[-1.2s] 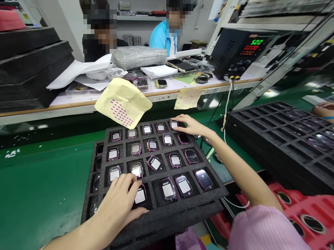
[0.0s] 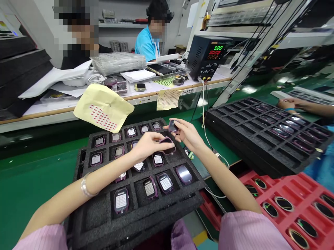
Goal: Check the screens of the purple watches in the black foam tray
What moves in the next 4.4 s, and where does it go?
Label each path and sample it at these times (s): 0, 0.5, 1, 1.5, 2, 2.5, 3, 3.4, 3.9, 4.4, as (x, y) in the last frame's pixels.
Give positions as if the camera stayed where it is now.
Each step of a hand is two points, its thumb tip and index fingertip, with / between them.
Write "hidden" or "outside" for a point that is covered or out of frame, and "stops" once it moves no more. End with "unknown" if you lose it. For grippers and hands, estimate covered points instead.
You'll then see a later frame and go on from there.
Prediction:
purple smartwatch: (173, 126) (157, 131) (156, 136) (157, 137) (157, 139) (157, 139) (158, 138) (154, 137) (158, 140) (157, 139)
purple smartwatch: (167, 144) (142, 140) (140, 144) (140, 145) (140, 147) (139, 146) (137, 144) (141, 142) (142, 144) (141, 145)
left hand: (175, 144)/(171, 145) (148, 133)/(150, 134) (147, 146)/(147, 138) (143, 148)/(146, 142) (144, 149)/(147, 144) (144, 148)/(146, 143) (142, 146)/(144, 141) (145, 145)/(146, 134) (143, 146)/(148, 135) (147, 149)/(147, 140)
right hand: (174, 121)/(171, 120) (161, 129)/(152, 122) (162, 137)/(153, 127) (161, 139)/(153, 130) (161, 138)/(153, 131) (161, 139)/(153, 132) (162, 139)/(154, 131) (159, 137)/(151, 129) (160, 143)/(154, 128) (160, 142)/(154, 128)

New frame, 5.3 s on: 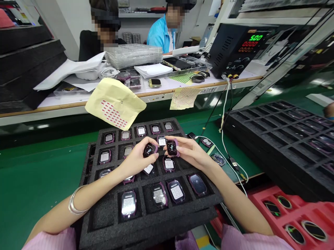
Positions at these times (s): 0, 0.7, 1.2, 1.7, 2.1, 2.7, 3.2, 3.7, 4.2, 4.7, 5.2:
right hand: (176, 147)/(166, 137) (177, 150)/(168, 138) (177, 150)/(168, 139) (177, 150)/(168, 139) (175, 147)/(165, 137) (175, 150)/(169, 135) (176, 149)/(168, 136) (176, 159)/(170, 145) stops

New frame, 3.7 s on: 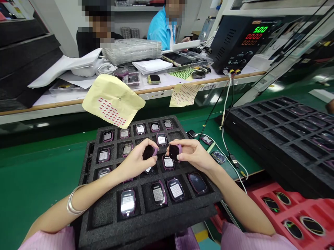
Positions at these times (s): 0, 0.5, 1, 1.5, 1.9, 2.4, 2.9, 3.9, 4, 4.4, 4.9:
left hand: (155, 157)/(157, 150) (154, 157)/(157, 151) (155, 157)/(158, 150) (153, 157)/(156, 151) (153, 156)/(156, 151) (159, 157)/(158, 146) (156, 152)/(161, 142) (155, 159)/(158, 153) stops
right hand: (176, 157)/(169, 143) (175, 157)/(167, 142) (178, 155)/(169, 141) (177, 155)/(168, 141) (176, 155)/(168, 141) (177, 152)/(166, 140) (179, 146)/(171, 133) (181, 159)/(175, 145) stops

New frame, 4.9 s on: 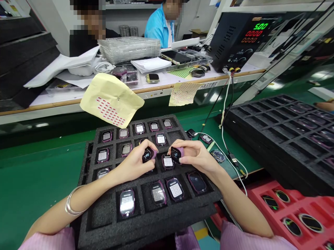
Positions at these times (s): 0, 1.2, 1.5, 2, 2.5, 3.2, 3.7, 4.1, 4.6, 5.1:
purple smartwatch: (176, 154) (177, 153) (178, 154) (175, 155) (174, 150) (176, 150) (177, 151) (176, 150) (174, 137) (173, 140)
purple smartwatch: (148, 155) (147, 152) (147, 151) (145, 152) (151, 150) (153, 151) (155, 152) (154, 153) (153, 153) (149, 155)
left hand: (153, 159)/(156, 153) (152, 155)/(155, 150) (153, 154)/(155, 147) (151, 155)/(153, 148) (155, 151)/(158, 141) (154, 155)/(160, 143) (160, 152)/(161, 144) (160, 150)/(160, 145) (160, 153)/(159, 144) (157, 161)/(157, 146)
right hand: (180, 161)/(174, 145) (179, 159)/(172, 144) (180, 158)/(173, 143) (179, 160)/(172, 145) (176, 146)/(167, 137) (177, 150)/(171, 135) (180, 145)/(172, 136) (179, 147)/(171, 136) (174, 142)/(169, 128) (194, 175)/(190, 169)

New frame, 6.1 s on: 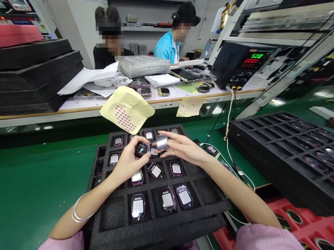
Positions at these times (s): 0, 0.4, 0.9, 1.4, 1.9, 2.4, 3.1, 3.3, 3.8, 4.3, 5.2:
purple smartwatch: (141, 149) (140, 151) (143, 156) (143, 157) (142, 156) (141, 155) (143, 153) (144, 155) (143, 156) (137, 158) (138, 159)
purple smartwatch: (162, 143) (163, 149) (164, 151) (165, 152) (165, 154) (167, 153) (164, 152) (162, 151) (161, 151) (159, 155) (159, 155)
left hand: (149, 152)/(149, 145) (147, 153)/(148, 146) (148, 159)/(149, 152) (148, 160)/(150, 153) (147, 159)/(149, 152) (147, 157)/(149, 150) (145, 154)/(148, 145) (144, 156)/(148, 146) (146, 157)/(148, 147) (144, 160)/(143, 154) (144, 162)/(144, 154)
right hand: (167, 142)/(158, 131) (168, 152)/(158, 142) (169, 153)/(159, 143) (171, 154)/(159, 144) (169, 156)/(158, 147) (169, 155)/(159, 146) (166, 152)/(157, 143) (165, 154)/(157, 142) (165, 154)/(158, 143) (164, 161)/(156, 148) (163, 158)/(154, 148)

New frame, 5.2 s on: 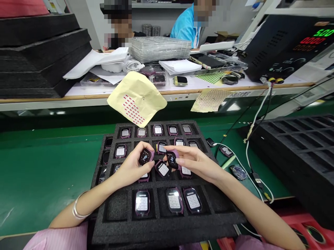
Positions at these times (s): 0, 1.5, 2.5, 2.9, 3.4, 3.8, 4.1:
purple smartwatch: (146, 157) hidden (146, 149) (151, 156) (146, 157) stops
purple smartwatch: (172, 158) hidden (169, 152) (172, 157) (168, 157) (170, 164) (170, 163)

